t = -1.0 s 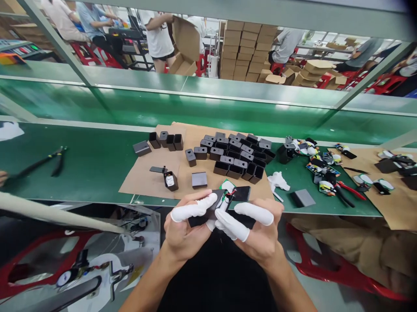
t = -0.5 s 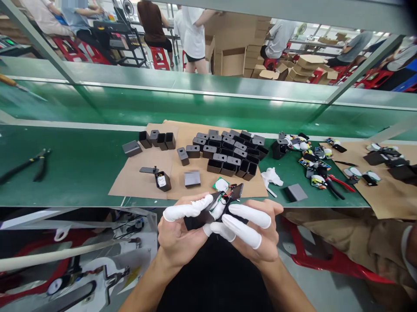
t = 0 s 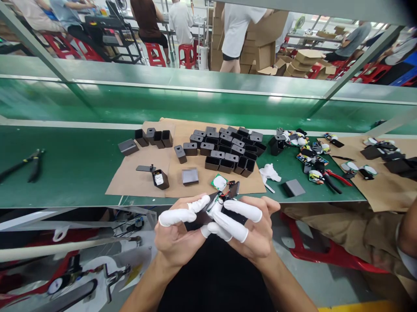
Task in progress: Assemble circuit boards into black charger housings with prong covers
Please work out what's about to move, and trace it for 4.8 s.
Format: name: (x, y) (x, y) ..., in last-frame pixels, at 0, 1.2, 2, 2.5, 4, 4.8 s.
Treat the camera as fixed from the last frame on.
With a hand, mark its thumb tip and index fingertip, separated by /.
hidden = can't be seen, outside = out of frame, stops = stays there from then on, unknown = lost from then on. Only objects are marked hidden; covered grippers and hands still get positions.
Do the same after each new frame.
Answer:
black charger housing with circuit board and prong cover: (205, 209) (195, 195) (204, 196) (201, 188) (243, 179) (258, 189)
left hand: (217, 222)/(196, 217) (185, 193)/(192, 187) (207, 201)/(194, 202) (200, 200)/(196, 199) (199, 190)/(196, 191) (199, 190)/(197, 191)
right hand: (219, 215)/(215, 218) (236, 210)/(230, 206) (199, 213)/(211, 192) (204, 197)/(198, 186) (251, 188)/(251, 182) (263, 192)/(255, 185)

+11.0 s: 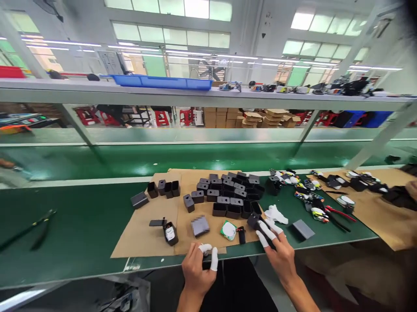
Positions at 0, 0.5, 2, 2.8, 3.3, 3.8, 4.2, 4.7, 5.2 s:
right hand: (265, 236)/(260, 228) (260, 233)/(258, 227) (265, 230)/(265, 224) (272, 222)/(267, 213) (258, 228)/(255, 223) (268, 228)/(263, 223) (263, 233)/(268, 228) (266, 229)/(263, 224) (264, 228)/(263, 225)

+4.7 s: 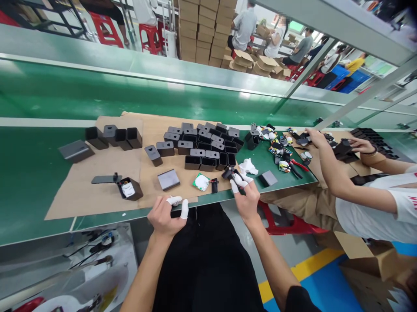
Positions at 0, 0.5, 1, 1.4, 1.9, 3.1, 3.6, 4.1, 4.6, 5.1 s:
black charger housing with circuit board and prong cover: (230, 175) (228, 177) (230, 175) (229, 178) (228, 177) (208, 240) (207, 240) (210, 240) (211, 239) (214, 239)
left hand: (182, 200)/(180, 203) (182, 201)/(180, 203) (182, 201)/(181, 204) (181, 201)/(180, 204) (183, 200)/(180, 203) (195, 246)/(194, 247) (195, 249)/(195, 246) unknown
right hand: (235, 183)/(233, 179) (234, 182)/(233, 180) (233, 182)/(232, 177) (232, 183)/(235, 181) (232, 184)/(238, 182) (225, 238)/(229, 223) (229, 235)/(224, 232) (236, 232)/(226, 232) (236, 230)/(237, 229) (236, 235)/(230, 237)

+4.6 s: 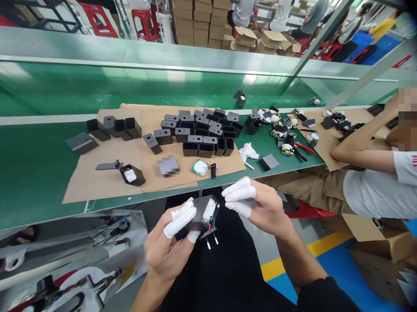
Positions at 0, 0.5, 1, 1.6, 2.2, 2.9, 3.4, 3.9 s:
black charger housing with circuit board and prong cover: (203, 214) (205, 214) (207, 214) (209, 216) (209, 215) (182, 206) (150, 191) (103, 147)
black charger housing with circuit board and prong cover: (133, 175) (133, 175) (133, 175) (133, 175) (133, 175) (133, 175) (133, 175) (106, 188)
left hand: (193, 220)/(191, 212) (196, 220)/(194, 211) (198, 219)/(197, 210) (204, 222)/(200, 207) (213, 229)/(198, 208) (190, 219)/(180, 202) (137, 205)/(132, 193) (112, 179)/(74, 174)
right hand: (227, 206)/(225, 204) (226, 211)/(220, 212) (229, 202)/(233, 206) (228, 222)/(227, 222) (227, 211)/(221, 211) (195, 221)/(185, 206) (150, 201)/(138, 190) (89, 150)/(91, 144)

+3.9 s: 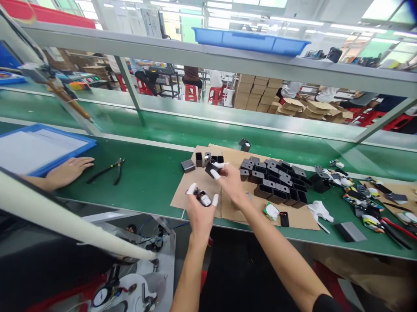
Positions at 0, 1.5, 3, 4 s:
black charger housing with circuit board and prong cover: (212, 170) (244, 136) (226, 138) (226, 138)
black charger housing with circuit board and prong cover: (203, 199) hidden (190, 203) (187, 196)
right hand: (212, 171)/(211, 167) (241, 137)/(243, 136) (216, 151)/(218, 147) (216, 146)/(218, 144)

